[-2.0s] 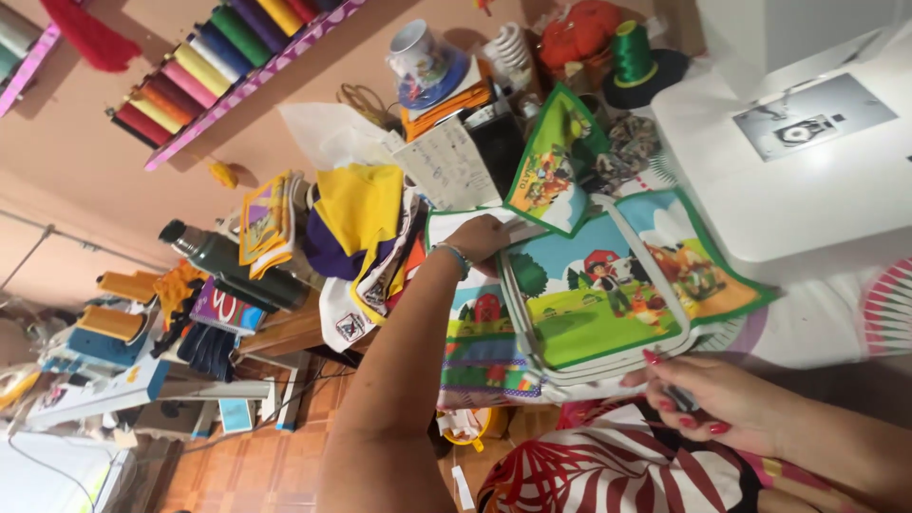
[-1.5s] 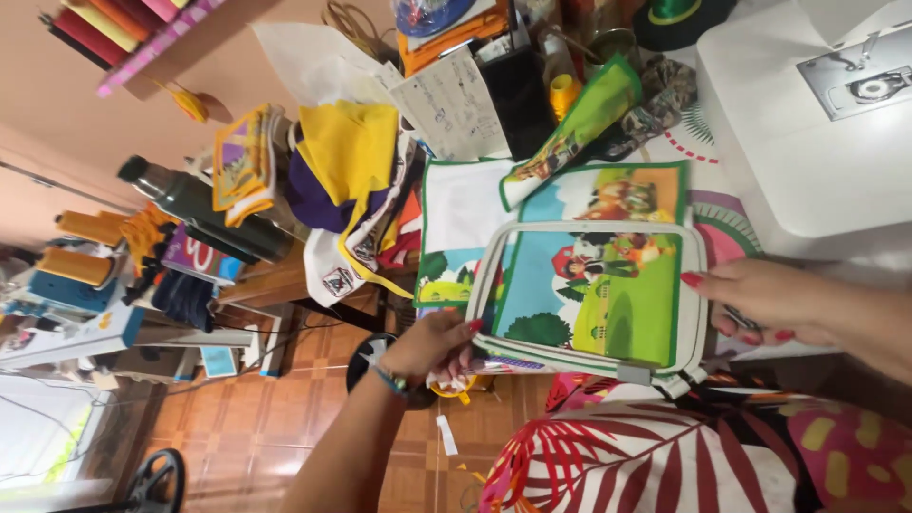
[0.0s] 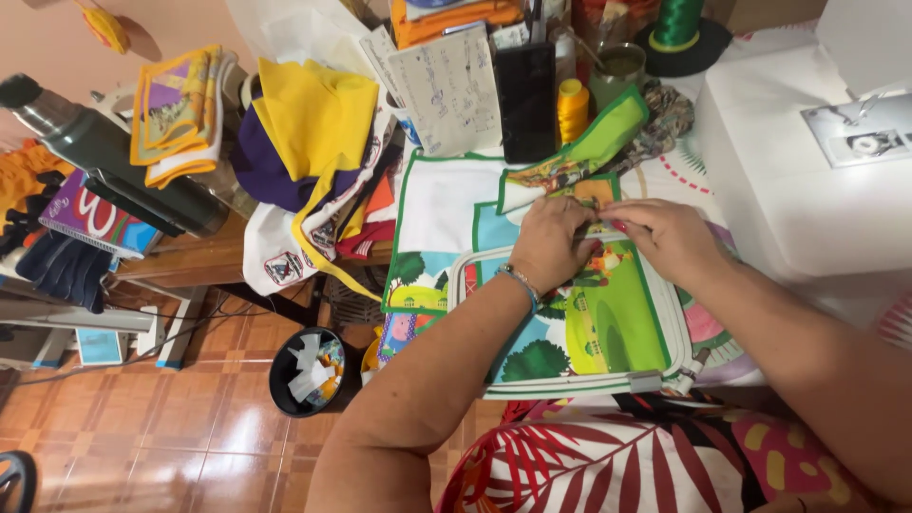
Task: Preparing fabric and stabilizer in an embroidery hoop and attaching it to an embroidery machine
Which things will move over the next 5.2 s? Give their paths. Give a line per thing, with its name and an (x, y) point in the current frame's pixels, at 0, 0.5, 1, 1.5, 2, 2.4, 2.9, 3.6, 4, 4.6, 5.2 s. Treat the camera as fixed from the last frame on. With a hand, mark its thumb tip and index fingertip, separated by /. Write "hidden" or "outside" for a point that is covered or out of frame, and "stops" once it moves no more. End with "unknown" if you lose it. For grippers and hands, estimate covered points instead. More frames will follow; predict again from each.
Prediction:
small gray hoop clip: (606, 228) (610, 224) (610, 224) (606, 232) (611, 235) (614, 236) (616, 238) (618, 237) (619, 233) (627, 217) (592, 211)
left hand: (595, 244)/(595, 217) (590, 240)/(596, 217) (589, 238)/(600, 210) (591, 238)/(604, 218) (599, 237)/(611, 221) (604, 237)/(613, 222) (605, 236)/(614, 225) (605, 236)/(619, 222) (606, 238)/(613, 224) (602, 234)/(613, 219) (584, 235)/(584, 234)
right hand: (623, 222)/(603, 212) (629, 216)/(609, 212) (626, 227)/(609, 212) (626, 234)/(606, 217) (633, 232)/(612, 224) (643, 242)/(617, 223) (641, 247)/(624, 230) (630, 250)/(633, 213) (626, 239)/(619, 226) (636, 217)/(629, 208) (604, 204)/(594, 192)

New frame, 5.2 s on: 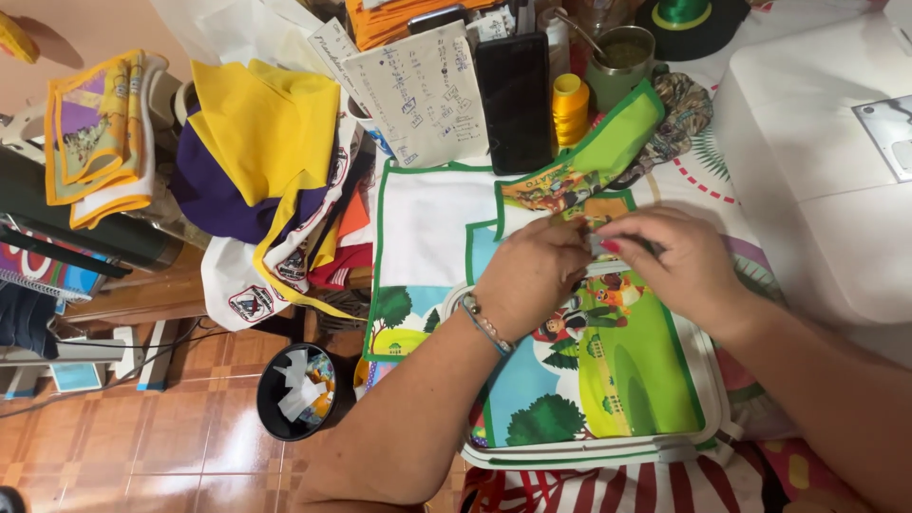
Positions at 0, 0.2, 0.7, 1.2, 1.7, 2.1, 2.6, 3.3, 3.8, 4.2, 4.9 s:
farm-print fabric with green trim: (584, 328) (584, 325) (582, 327) (588, 330) (586, 328) (595, 362) (589, 363) (587, 362) (588, 362) (585, 322) (579, 321)
small gray hoop clip: (603, 245) (617, 235) (607, 255) (684, 224) (663, 240) (671, 262) (657, 266) (680, 273) (676, 288) (679, 228) (617, 243)
left hand: (592, 267)/(592, 265) (592, 277)/(599, 269) (588, 271)/(594, 266) (613, 280)/(622, 255) (573, 246)/(539, 197) (567, 332)/(571, 340) (570, 330)/(576, 336) (591, 343)/(601, 245) (577, 331)/(604, 262) (606, 279)/(621, 265) (597, 270)/(597, 239)
right hand: (617, 236)/(605, 223) (631, 235)/(619, 217) (623, 246)/(612, 233) (688, 208)/(680, 204) (629, 247)/(639, 227) (657, 275)/(637, 242) (651, 284)/(624, 247) (656, 299)/(655, 248) (657, 296)/(630, 269) (660, 235)/(670, 211) (633, 246)/(610, 231)

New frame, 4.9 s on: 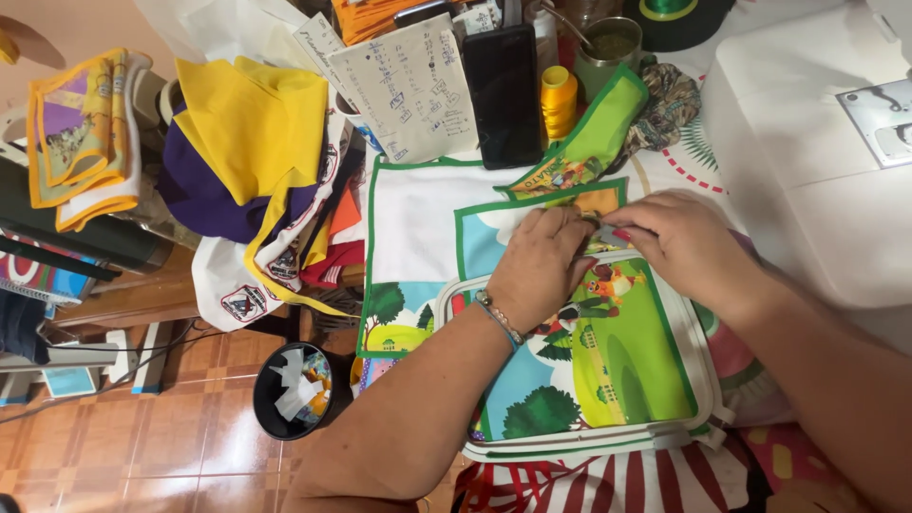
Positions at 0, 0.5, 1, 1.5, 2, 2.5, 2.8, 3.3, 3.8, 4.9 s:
farm-print fabric with green trim: (576, 311) (574, 312) (572, 312) (575, 311) (571, 314) (572, 317) (575, 319) (578, 316) (574, 317) (573, 330)
small gray hoop clip: (613, 232) (615, 245) (614, 247) (623, 247) (617, 254) (624, 248) (635, 252) (631, 247) (621, 255) (629, 266)
left hand: (593, 259)/(593, 228) (593, 253)/(601, 228) (593, 257)/(604, 237) (593, 254)/(607, 234) (590, 254)/(605, 234) (595, 251)/(613, 230) (601, 265)/(607, 236) (593, 272)/(583, 258) (622, 257)/(590, 252) (513, 505)/(521, 496)
right hand: (628, 234)/(605, 221) (626, 260)/(605, 231) (631, 259)/(608, 236) (646, 259)/(612, 236) (655, 252)/(613, 238) (644, 255)/(619, 227) (644, 255)/(625, 234) (645, 251)/(628, 222) (632, 256)/(619, 242) (720, 450)/(685, 420)

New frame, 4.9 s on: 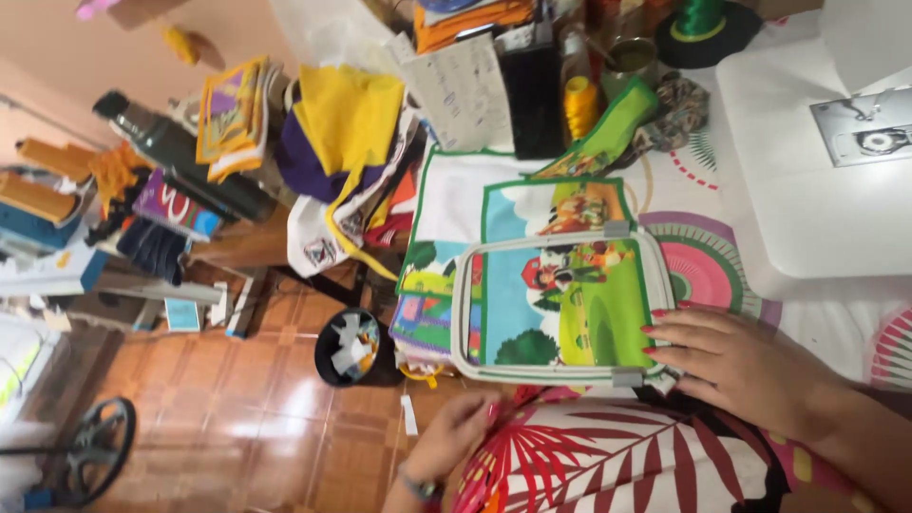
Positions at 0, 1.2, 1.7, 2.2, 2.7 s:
white embroidery hoop: (563, 306) (547, 328) (547, 325) (536, 325) (563, 258)
farm-print fabric with green trim: (564, 276) (553, 296) (553, 288) (550, 289) (604, 233)
small gray hoop clip: (616, 228) (617, 263) (621, 262) (642, 269) (711, 283)
left hand: (496, 407)/(506, 407) (510, 373)/(538, 411) (512, 375)/(537, 403) (506, 390)/(519, 441) (535, 369)/(522, 349)
right hand: (674, 388)/(646, 358) (639, 381)/(651, 431) (621, 380)/(620, 404) (649, 344)/(651, 362) (694, 310)/(701, 326)

